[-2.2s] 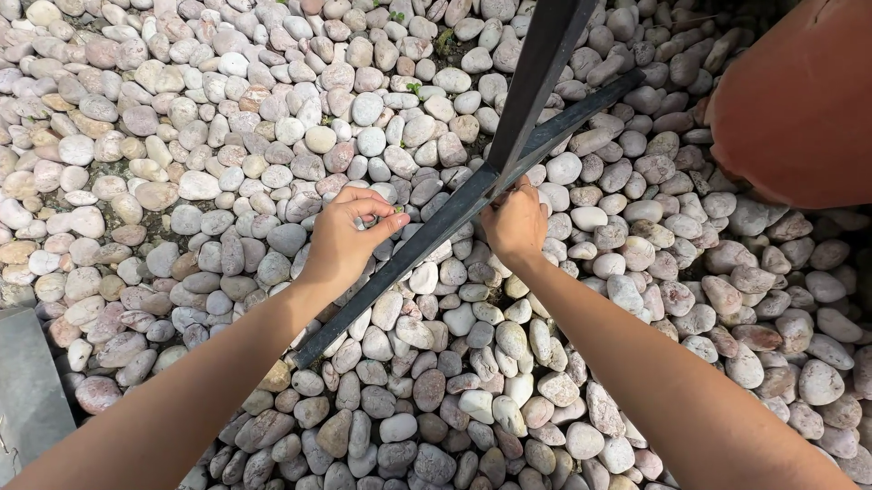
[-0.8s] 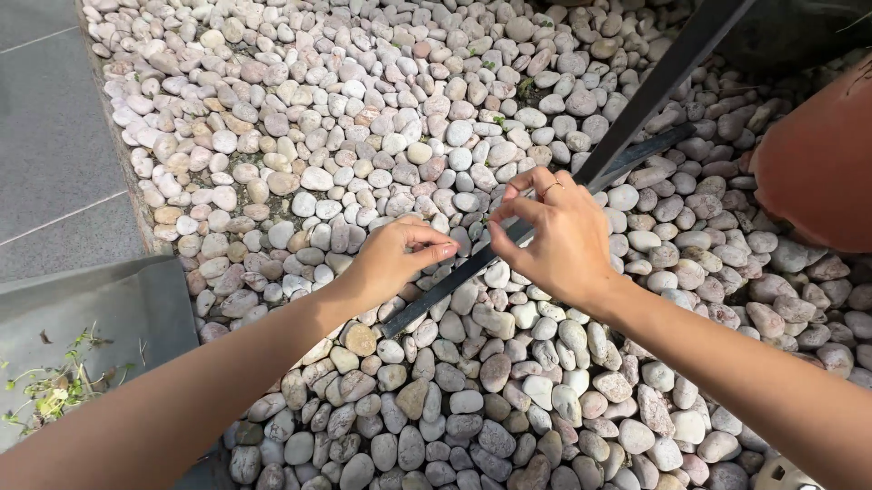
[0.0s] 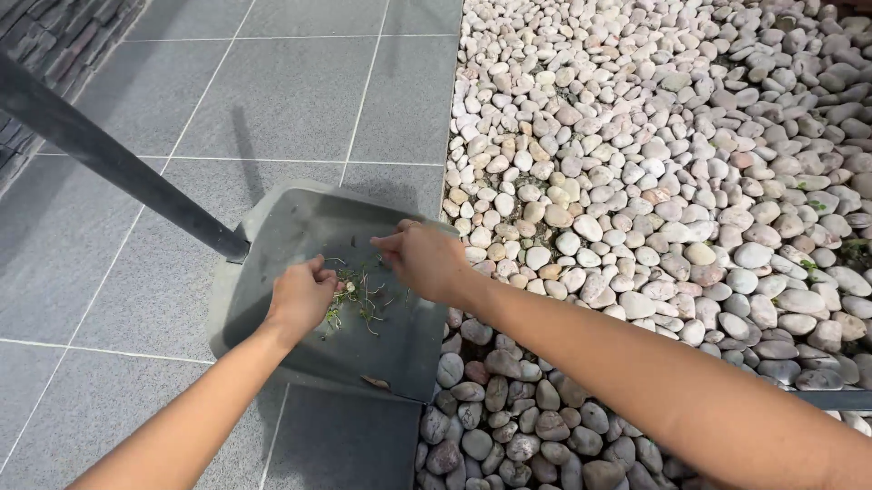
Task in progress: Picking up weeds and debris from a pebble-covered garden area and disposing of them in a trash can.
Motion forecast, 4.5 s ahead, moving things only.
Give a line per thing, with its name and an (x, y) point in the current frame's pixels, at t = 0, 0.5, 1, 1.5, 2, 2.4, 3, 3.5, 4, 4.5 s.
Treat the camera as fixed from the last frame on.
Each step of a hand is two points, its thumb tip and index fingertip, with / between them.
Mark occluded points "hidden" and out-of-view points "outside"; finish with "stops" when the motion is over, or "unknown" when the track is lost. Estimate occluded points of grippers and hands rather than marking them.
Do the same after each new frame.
left hand: (330, 277)/(321, 257) (451, 260)/(446, 254) (530, 240)/(521, 237) (630, 241)/(627, 239) (660, 263)/(668, 255) (662, 278)/(667, 249) (679, 274)/(669, 261) (638, 235)/(648, 219) (640, 262)/(638, 245) (637, 267)/(633, 251)
right hand: (386, 255)/(374, 244) (490, 204)/(483, 199) (569, 196)/(564, 193) (681, 225)/(682, 225) (737, 267)/(733, 260) (729, 260)/(727, 255) (712, 245)/(709, 244) (667, 258)/(665, 253) (659, 254)/(660, 254) (649, 250)/(660, 255)

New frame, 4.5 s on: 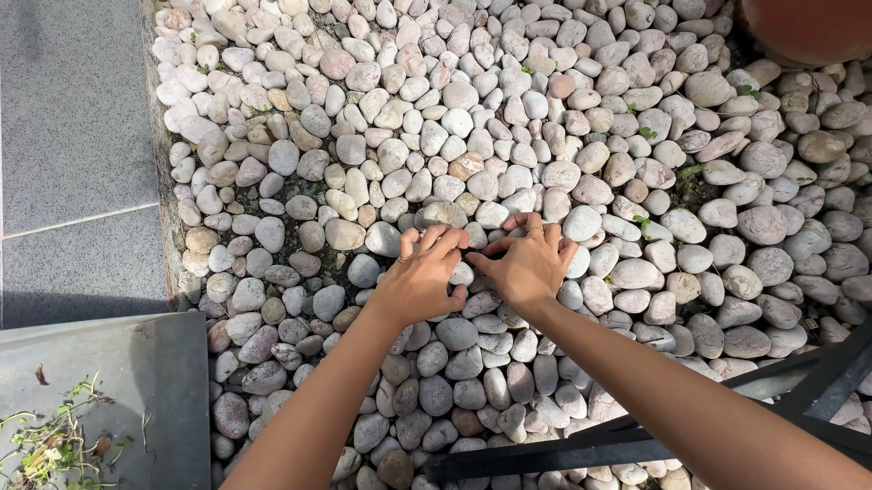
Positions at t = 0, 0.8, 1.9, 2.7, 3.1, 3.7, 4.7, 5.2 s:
left hand: (457, 296)/(451, 270) (469, 267)/(465, 232) (99, 388)/(101, 364) (569, 309)/(575, 287) (602, 300)/(609, 285) (587, 245)/(592, 227) (612, 243)/(619, 234) (630, 280)/(650, 255)
right hand: (469, 261)/(487, 257) (480, 250)/(494, 245) (240, 316)/(234, 296) (705, 383)/(670, 333) (714, 409)/(687, 359) (687, 217)/(696, 211) (665, 226)/(673, 231) (731, 253)/(737, 267)

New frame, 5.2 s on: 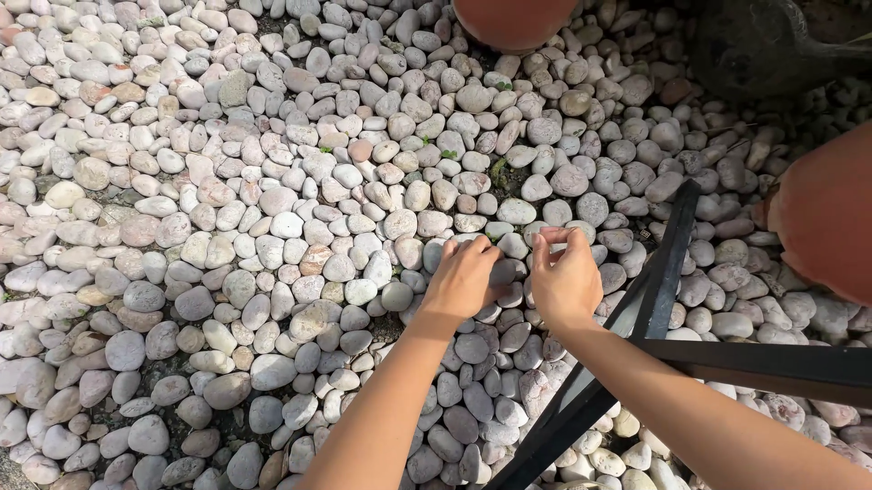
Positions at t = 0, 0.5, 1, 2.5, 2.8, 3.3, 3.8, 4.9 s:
left hand: (493, 285)/(498, 258) (474, 268)/(483, 251) (480, 266)/(479, 273) (485, 240)/(480, 229) (486, 236)/(479, 233) (474, 228)/(474, 230) (493, 223)/(482, 211) (479, 240)/(485, 230)
right hand: (539, 234)/(551, 240) (533, 230)/(546, 239) (527, 233)/(541, 240) (506, 252)/(517, 260) stops

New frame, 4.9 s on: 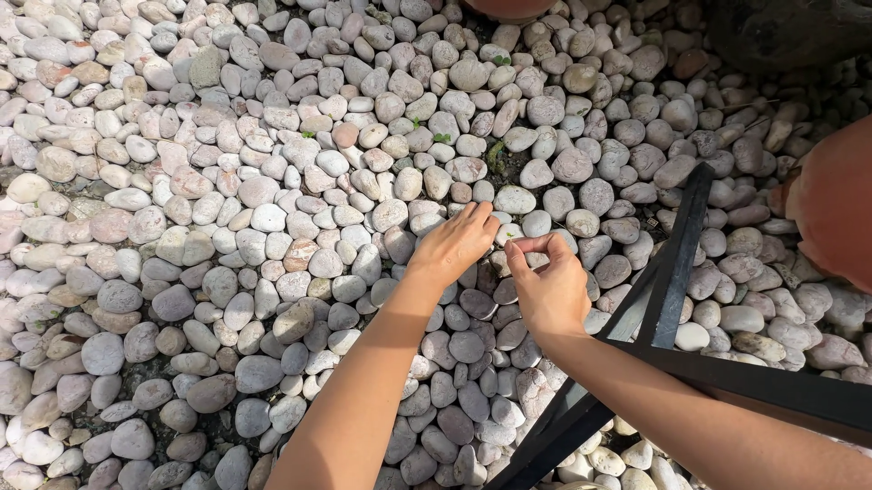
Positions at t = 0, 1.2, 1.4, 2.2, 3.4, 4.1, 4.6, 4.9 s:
small green weed sprig: (511, 238) (513, 233) (512, 231) (426, 249) hidden hidden hidden hidden
left hand: (477, 236)/(484, 226) (483, 232)/(487, 226) (480, 230)/(484, 221) (376, 295)/(372, 295) outside outside outside outside
right hand: (507, 247)/(518, 257) (509, 244)/(522, 253) (508, 243)/(521, 252) (429, 263)/(450, 257) outside outside outside outside

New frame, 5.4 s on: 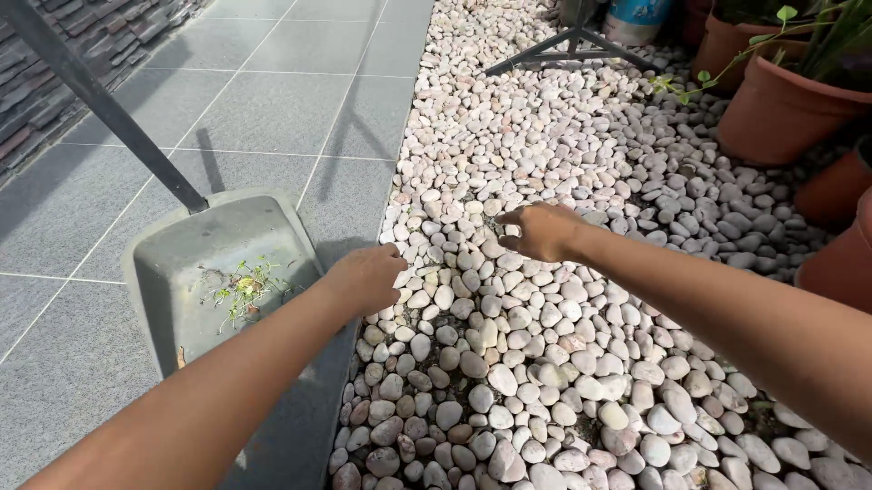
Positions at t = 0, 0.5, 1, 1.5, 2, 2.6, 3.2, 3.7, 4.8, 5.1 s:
left hand: (394, 295)/(400, 272) (556, 240)/(559, 228) (686, 311)/(698, 300) (729, 332)/(740, 328) (749, 344)/(758, 336) (728, 330)/(749, 335) (842, 321)/(859, 320) (838, 327)/(847, 334) (804, 270)/(813, 274) (731, 304)/(737, 309)
right hand: (497, 244)/(494, 219) (618, 227)/(616, 210) (766, 316)/(762, 306) (849, 364)/(844, 360) (810, 380)/(806, 376) (818, 380)/(817, 378) outside outside outside (821, 324)/(831, 332)

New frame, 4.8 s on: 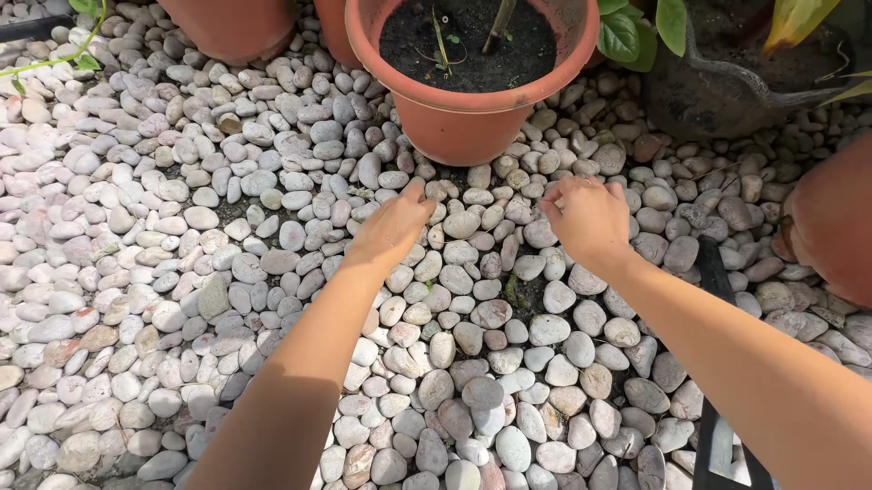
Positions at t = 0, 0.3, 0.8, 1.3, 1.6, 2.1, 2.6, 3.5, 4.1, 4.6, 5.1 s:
small leafy weed with pale stem: hidden hidden hidden hidden hidden hidden (447, 317) (406, 313) stops
pale grey oval pebble: hidden hidden hidden hidden hidden hidden hidden (453, 373) (434, 384) stops
left hand: (418, 214)/(426, 208) (416, 274)/(424, 272) (424, 298)/(427, 286) (421, 287)/(428, 272) (425, 295)/(417, 287) (445, 314)/(438, 310) (444, 308)/(444, 310) (397, 301)/(397, 307) (399, 305)/(397, 310) (400, 310)/(399, 312) (407, 311)/(402, 313)
right hand: (551, 202)/(557, 201) (473, 258)/(484, 255) (481, 308)/(488, 298) (470, 321)/(471, 310) (466, 335)/(461, 330) (468, 341)/(468, 333) (465, 323)/(463, 315) (463, 371)/(460, 350) (455, 354)/(458, 343) (455, 371)/(450, 360) (455, 356)/(453, 350)

